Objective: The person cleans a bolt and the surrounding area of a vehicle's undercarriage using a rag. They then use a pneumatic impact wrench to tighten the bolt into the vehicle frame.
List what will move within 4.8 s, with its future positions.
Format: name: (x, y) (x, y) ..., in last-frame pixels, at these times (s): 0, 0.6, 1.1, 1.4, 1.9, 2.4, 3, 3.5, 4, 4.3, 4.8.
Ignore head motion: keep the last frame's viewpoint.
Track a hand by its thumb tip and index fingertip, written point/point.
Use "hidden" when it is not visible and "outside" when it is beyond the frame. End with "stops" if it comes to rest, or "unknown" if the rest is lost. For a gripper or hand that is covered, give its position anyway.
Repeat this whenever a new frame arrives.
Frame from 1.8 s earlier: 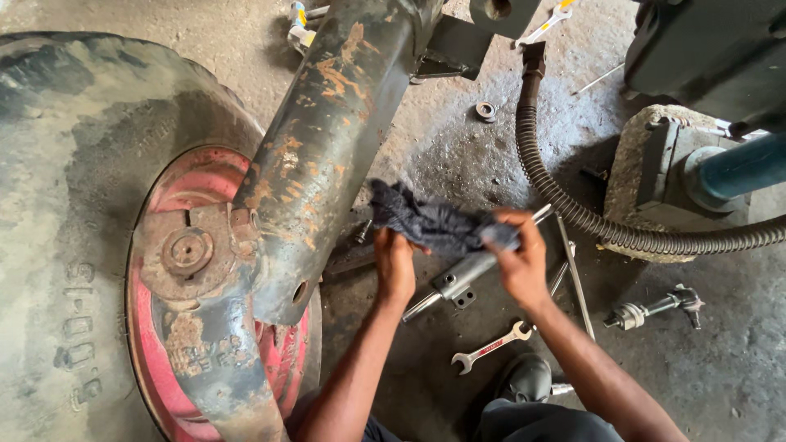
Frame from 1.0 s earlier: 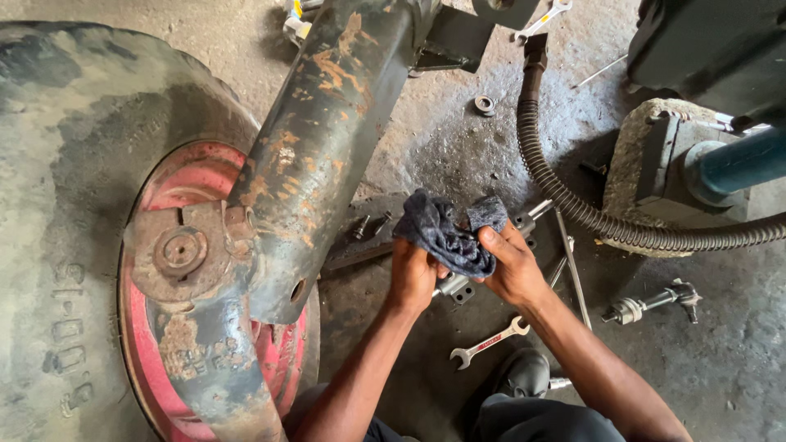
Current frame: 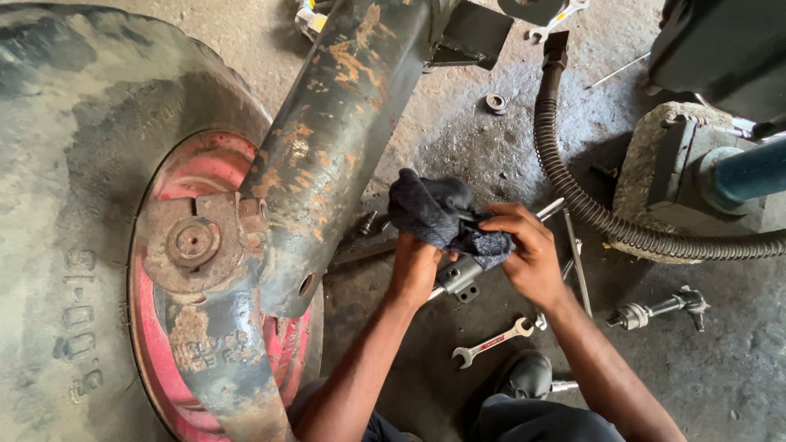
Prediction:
dark blue rag: (440, 219) (453, 228) (465, 232) (449, 247) (457, 223) (464, 227) (449, 213) (454, 246) (389, 221) (399, 222) (436, 215)
dark steel bolt: (470, 219) (476, 224) hidden hidden hidden hidden hidden (461, 240) (417, 200) hidden hidden
left hand: (441, 226)/(448, 213) (419, 204)/(431, 200) (451, 234)/(454, 237) (442, 220)/(455, 225) (440, 223)/(444, 208) (449, 228)/(456, 228) (437, 222)/(445, 206) (438, 217)/(446, 222) (357, 204)/(364, 191) (371, 199)/(383, 191) (415, 189)/(429, 185)
right hand: (484, 241)/(484, 224) (497, 246)/(499, 231) (492, 229)/(485, 224) (483, 267)/(467, 250) (488, 238)/(507, 216) (488, 220)/(472, 218) (459, 239)/(475, 225) (477, 228)/(479, 227) (423, 208)/(427, 207) (416, 220)/(409, 206) (556, 180)/(554, 173)

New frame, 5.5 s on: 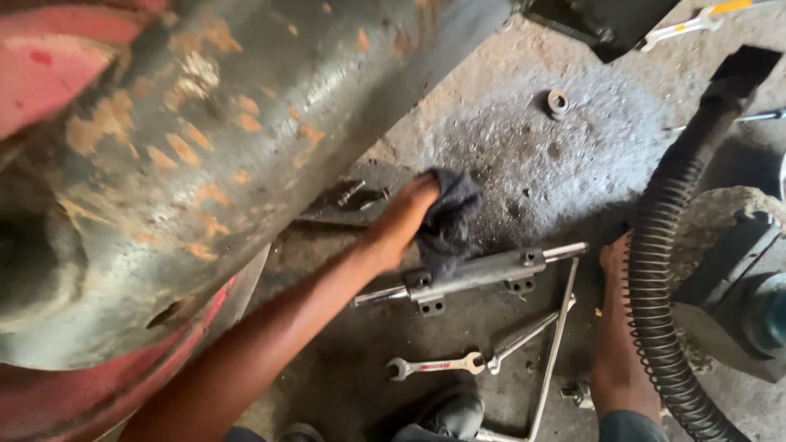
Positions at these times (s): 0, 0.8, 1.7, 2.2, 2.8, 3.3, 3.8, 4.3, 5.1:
dark blue rag: (450, 219) (459, 209) (436, 227) (429, 269) (382, 244) (376, 279) (356, 204) (373, 257) (358, 248)
dark steel bolt: hidden hidden hidden hidden hidden hidden (483, 265) (416, 278) (435, 290)
left hand: (449, 182)/(465, 191) (457, 184)/(472, 183) (403, 205)/(411, 216) (423, 289)/(433, 282) (383, 246)/(397, 233) (403, 296)/(412, 274) (337, 213)/(346, 221) (384, 253)/(384, 276) (373, 238)/(400, 218)
right hand: (627, 230)/(638, 225) (585, 213)/(594, 207) (511, 256)/(496, 245) (464, 272)/(470, 251) (508, 282)/(496, 252) (441, 271)/(426, 285) (505, 288)/(506, 258) (406, 282)/(431, 262) (457, 291)/(443, 293)

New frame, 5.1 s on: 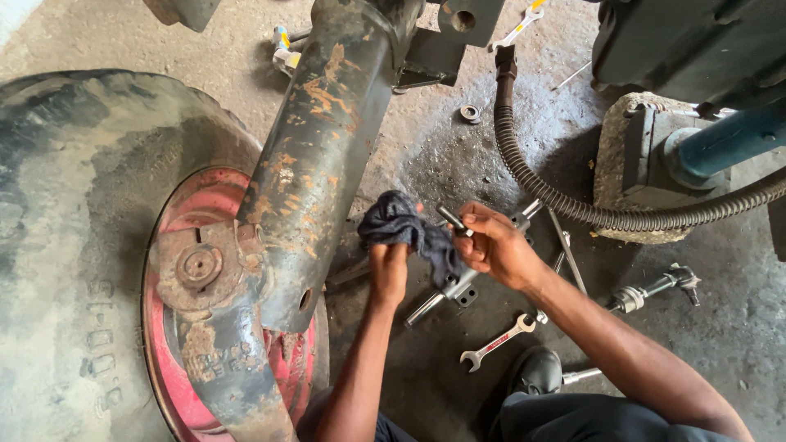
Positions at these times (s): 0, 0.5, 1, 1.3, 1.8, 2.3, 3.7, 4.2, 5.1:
dark blue rag: (405, 231) (407, 229) (374, 223) (379, 220) (433, 216) (487, 264) (558, 288) stops
grey hydraulic cylinder with chrome rod: (467, 277) (467, 277) (467, 277) (467, 277) (467, 277) (467, 277) (566, 171) (501, 88) (526, 43)
dark steel bolt: (454, 221) (443, 224) (419, 219) (443, 220) stops
left hand: (411, 226)/(418, 207) (429, 239)/(430, 231) (345, 224)/(341, 215) (363, 228)/(357, 219) (439, 235)/(435, 215) (487, 306)/(486, 291) (488, 166)/(493, 170) (466, 93)/(482, 95) (415, 223)/(416, 225)
right hand: (471, 219)/(465, 227) (462, 217)/(459, 228) (419, 229)/(421, 227) (412, 236)/(401, 217) (447, 207)/(416, 218) (487, 251)/(481, 247) (532, 174)/(513, 186) (508, 73)/(488, 93) (519, 28)/(480, 48)

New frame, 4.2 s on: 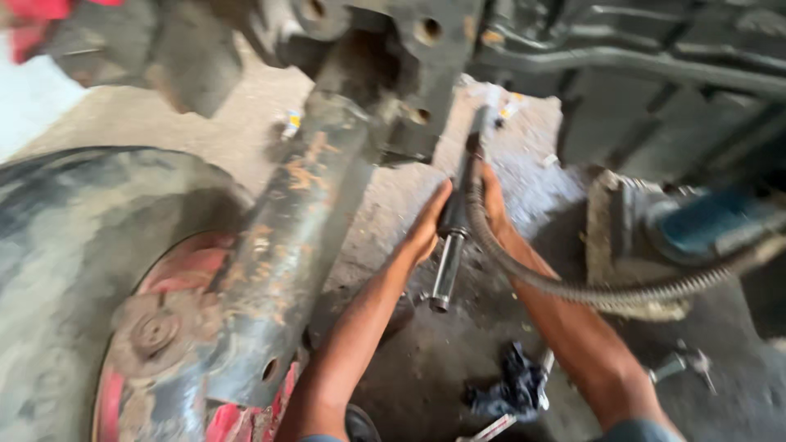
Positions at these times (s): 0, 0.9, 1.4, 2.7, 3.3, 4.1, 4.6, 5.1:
grey hydraulic cylinder with chrome rod: (464, 190) (468, 154) (467, 151) (472, 151) (474, 156) (467, 145) (465, 145) (470, 139)
dark steel bolt: hidden hidden hidden hidden (448, 184) (442, 171) (441, 170) (441, 163)
left hand: (444, 184)/(461, 181) (411, 301)/(412, 303) (422, 258)/(423, 249) (471, 225)/(444, 210) (448, 191)/(467, 185) (472, 176)/(467, 170) (470, 171)/(470, 167) (468, 177)/(460, 170)
right hand: (481, 162)/(466, 180) (482, 130)/(452, 145) (476, 130)/(453, 150) (483, 136)/(453, 147) (504, 109)/(470, 123) (509, 96)/(473, 108) (505, 102)/(474, 112) (507, 105)/(478, 116)

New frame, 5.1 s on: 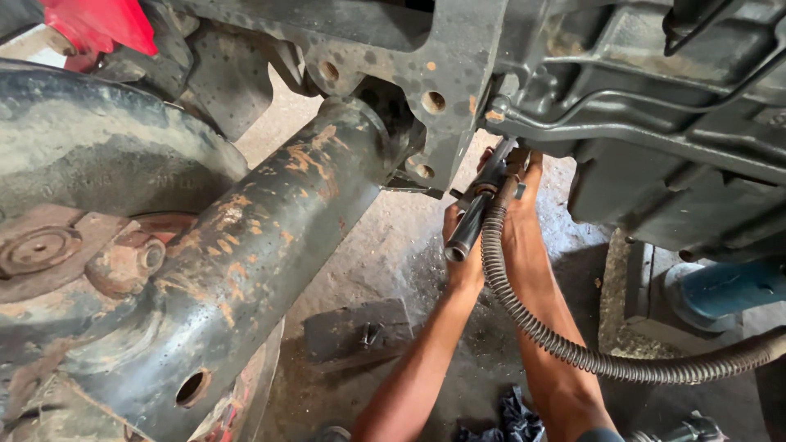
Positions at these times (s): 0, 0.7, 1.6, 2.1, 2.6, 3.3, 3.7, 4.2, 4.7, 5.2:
grey hydraulic cylinder with chrome rod: (490, 179) (490, 177) (488, 181) (486, 198) (488, 212) (493, 222) (488, 222) (489, 221) (496, 213) (513, 208)
left hand: (481, 211)/(475, 205) (473, 211)/(467, 198) (473, 213)/(468, 208) (477, 219)/(465, 221) (486, 225)/(472, 226) (490, 241)/(470, 247) (483, 240)/(462, 242) (483, 238)/(463, 241) (491, 226)/(465, 229) (505, 216)/(480, 213)
right hand: (531, 154)/(501, 160) (527, 166)/(501, 171) (527, 169)/(503, 173) (522, 177)/(500, 181) (526, 196)/(501, 192) (531, 228)/(503, 222) (525, 227)/(499, 219) (518, 228)/(496, 221) (516, 222)/(496, 205) (529, 222)/(498, 211)

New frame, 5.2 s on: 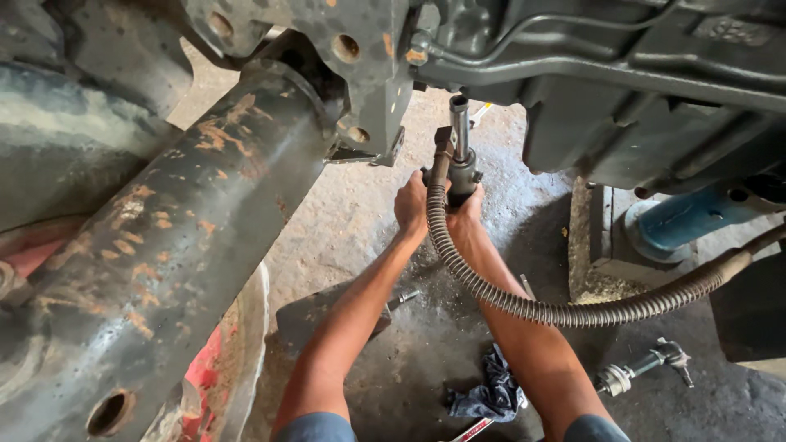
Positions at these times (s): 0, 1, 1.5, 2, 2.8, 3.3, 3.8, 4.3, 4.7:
grey hydraulic cylinder with chrome rod: (461, 172) (464, 170) (457, 174) (440, 179) (462, 204) (445, 192) (440, 164) (441, 150) (436, 137)
left hand: (449, 181)/(426, 181) (450, 179)/(429, 183) (445, 187)/(424, 185) (431, 197)/(413, 204) (465, 224)/(449, 217) (438, 234)/(429, 223) (435, 216)/(422, 201) (408, 181)/(437, 167) (405, 173)/(439, 168)
right hand: (479, 184)/(449, 176) (481, 189)/(457, 179) (476, 187)/(452, 181) (466, 187)/(440, 183) (495, 193)/(475, 195) (455, 162)/(431, 181) (443, 127)/(427, 143) (443, 92)/(426, 117) (441, 92)/(441, 114)

